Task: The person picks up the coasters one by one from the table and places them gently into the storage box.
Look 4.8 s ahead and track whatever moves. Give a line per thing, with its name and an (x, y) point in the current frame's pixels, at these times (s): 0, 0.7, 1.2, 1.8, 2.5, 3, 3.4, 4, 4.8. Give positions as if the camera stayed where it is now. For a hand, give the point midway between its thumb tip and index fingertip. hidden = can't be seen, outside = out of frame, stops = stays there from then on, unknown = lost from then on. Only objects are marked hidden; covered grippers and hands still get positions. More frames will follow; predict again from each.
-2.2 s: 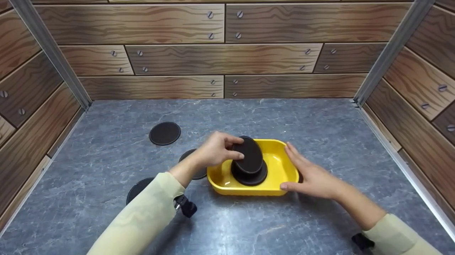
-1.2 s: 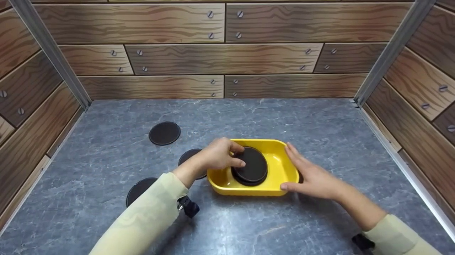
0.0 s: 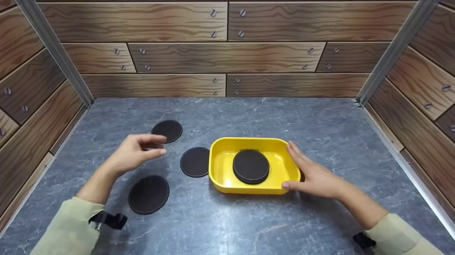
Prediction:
round black coaster: (149, 195) (149, 195) (149, 195) (149, 195) (149, 195) (148, 193) (148, 193) (148, 190) (149, 184)
left hand: (176, 149) (161, 169) (162, 176) (165, 183) (164, 187) (164, 189) (163, 189) (162, 185) (163, 177)

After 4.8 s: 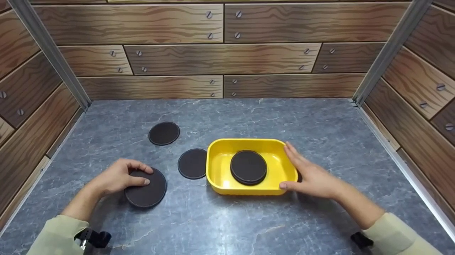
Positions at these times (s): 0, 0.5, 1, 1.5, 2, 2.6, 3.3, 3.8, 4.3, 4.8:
round black coaster: (146, 187) (150, 176) (168, 157) (201, 145) (227, 146) (242, 156) (246, 161) (249, 165) stops
left hand: (161, 179) (162, 169) (174, 153) (204, 143) (230, 145) (246, 154) (250, 160) (251, 160) (221, 129) (176, 116)

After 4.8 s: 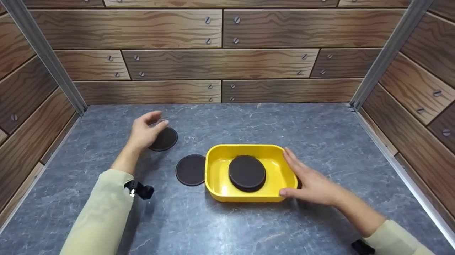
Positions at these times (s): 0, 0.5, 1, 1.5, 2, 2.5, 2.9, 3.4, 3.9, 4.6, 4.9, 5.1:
round black coaster: (162, 139) (162, 139) (162, 139) (163, 138) (163, 139) (163, 138) (164, 136) (160, 139) (160, 142) (170, 137) (187, 137) (198, 138)
left hand: (174, 121) (169, 131) (170, 137) (171, 140) (171, 139) (172, 139) (172, 138) (167, 140) (167, 142) (177, 136) (192, 135) (203, 137)

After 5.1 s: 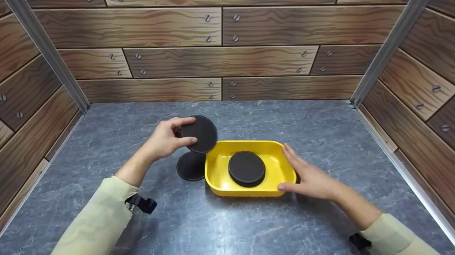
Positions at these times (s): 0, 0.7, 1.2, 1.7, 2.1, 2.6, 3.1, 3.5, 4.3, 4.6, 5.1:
round black coaster: (198, 134) (233, 146) (244, 156) (245, 161) (247, 165) stops
left hand: (204, 133) (238, 145) (249, 154) (251, 159) (250, 163) (232, 142) (206, 142) (201, 150) (200, 159) stops

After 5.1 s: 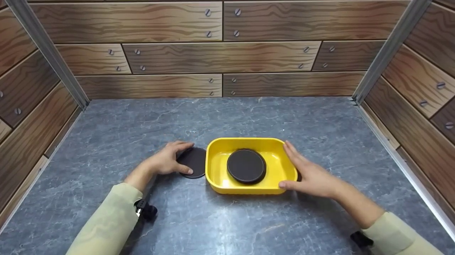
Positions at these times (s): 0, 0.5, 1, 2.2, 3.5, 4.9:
round black coaster: (193, 163) (192, 163) (193, 163) (193, 166) (211, 140) (244, 158)
left hand: (201, 159) (201, 160) (202, 161) (204, 163) (215, 135) (250, 153)

